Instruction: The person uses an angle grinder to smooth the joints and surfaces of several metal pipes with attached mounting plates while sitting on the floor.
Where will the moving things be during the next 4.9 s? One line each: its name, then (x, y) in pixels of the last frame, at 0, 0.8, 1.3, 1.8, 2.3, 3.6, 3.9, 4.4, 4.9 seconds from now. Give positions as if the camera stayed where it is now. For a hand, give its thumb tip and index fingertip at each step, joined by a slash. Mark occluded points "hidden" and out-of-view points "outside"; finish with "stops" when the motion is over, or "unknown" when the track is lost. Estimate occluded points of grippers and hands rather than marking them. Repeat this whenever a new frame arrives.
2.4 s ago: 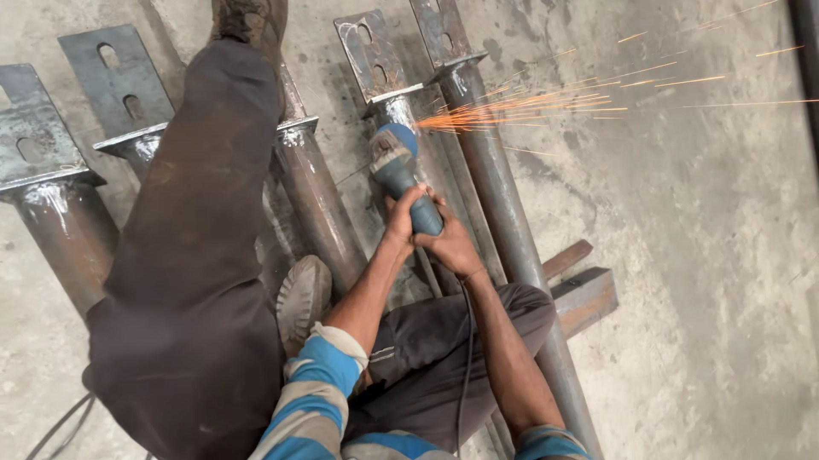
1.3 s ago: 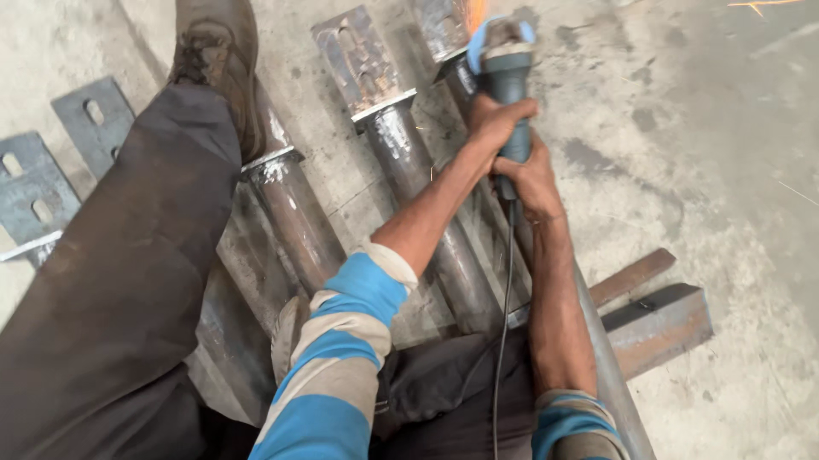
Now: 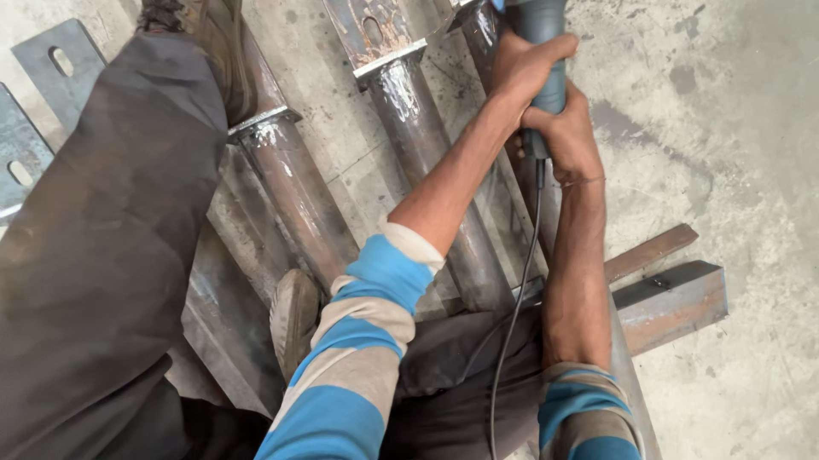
teal angle grinder with blue disc: (539, 36) (548, 35) (566, 34) (547, 34) (534, 39) (556, 47) (547, 38) (539, 34) (546, 41)
left hand: (571, 46)/(556, 53) (576, 38)/(563, 50) (596, 42)/(581, 48) (578, 43)/(558, 47) (565, 47)/(550, 56) (585, 31)/(574, 37) (571, 40)/(557, 52) stops
right hand: (517, 113)/(523, 86) (524, 106)/(530, 84) (533, 103)/(535, 89) (526, 115)/(530, 91) (519, 121)/(520, 98) (536, 98)/(538, 77) (533, 100)/(536, 82) (529, 111)/(533, 82) (529, 106)/(533, 81)

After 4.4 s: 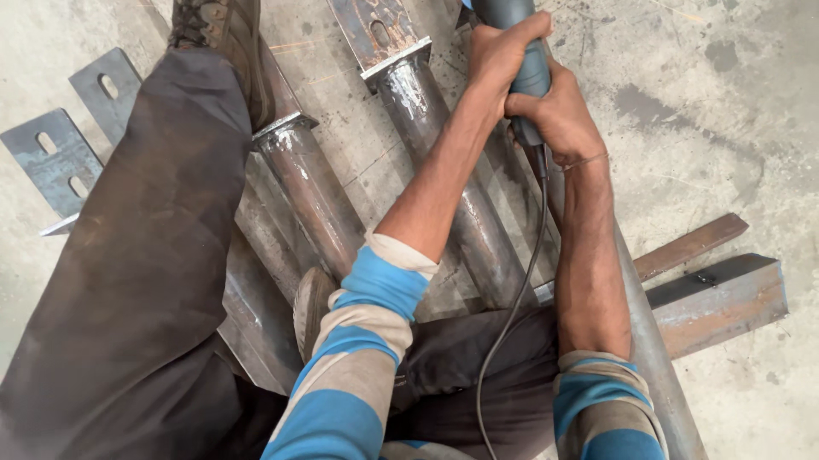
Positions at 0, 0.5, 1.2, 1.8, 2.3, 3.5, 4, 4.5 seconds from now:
teal angle grinder with blue disc: (514, 26) (523, 31) (557, 28) outside (541, 3) (538, 52) (505, 61) (514, 70)
left hand: (546, 22)/(540, 43) (550, 23)/(543, 39) (589, 31)/(572, 46) outside/(584, 17) (578, 2)/(573, 20) (573, 66)/(540, 35) (534, 75)/(519, 62) (545, 78)/(530, 67)
right hand: (509, 103)/(514, 74) (509, 99)/(514, 73) (534, 98)/(539, 81) (539, 80)/(544, 63) (540, 84)/(542, 68) (512, 131)/(522, 106) (492, 143)/(500, 112) (493, 139)/(499, 123)

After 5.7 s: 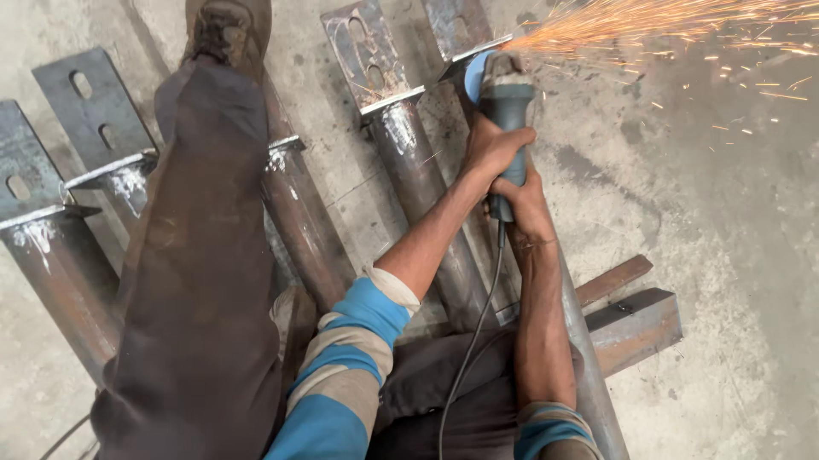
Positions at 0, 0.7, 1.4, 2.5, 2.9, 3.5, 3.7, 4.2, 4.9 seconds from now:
teal angle grinder with blue disc: (509, 125) (485, 124) (521, 116) (494, 126) (492, 134) (509, 128) (509, 118) (526, 100) (518, 103)
left hand: (531, 130)/(502, 114) (514, 136)/(498, 127) (542, 127)/(526, 130) (520, 135)/(511, 142) (518, 141)/(514, 149) (534, 138)/(520, 136) (533, 127)/(522, 132) (548, 112)/(533, 108) (540, 115)/(531, 121)
right hand: (491, 181)/(498, 155) (489, 196)/(498, 160) (503, 180)/(502, 160) (491, 201)/(499, 160) (496, 206)/(503, 167) (495, 194)/(500, 162) (497, 186)/(502, 160) (509, 163)/(510, 150) (503, 172)/(510, 141)

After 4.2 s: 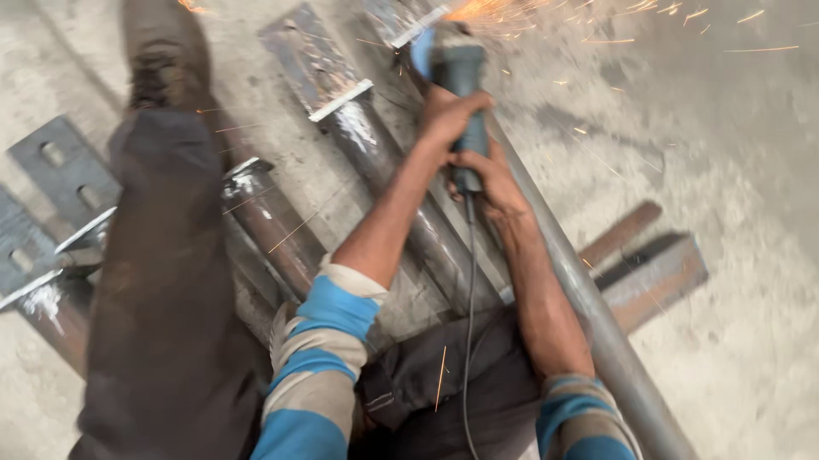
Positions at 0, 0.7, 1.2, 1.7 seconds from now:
teal angle grinder with blue disc: (461, 92) (453, 97) (459, 95) (482, 95)
left hand: (488, 97)/(476, 96) (478, 102)/(474, 110) (485, 99)/(477, 109) (510, 85)/(500, 101)
right hand: (457, 156)/(459, 144) (454, 166)/(458, 135) (460, 160)/(457, 143) (489, 126)/(479, 134)

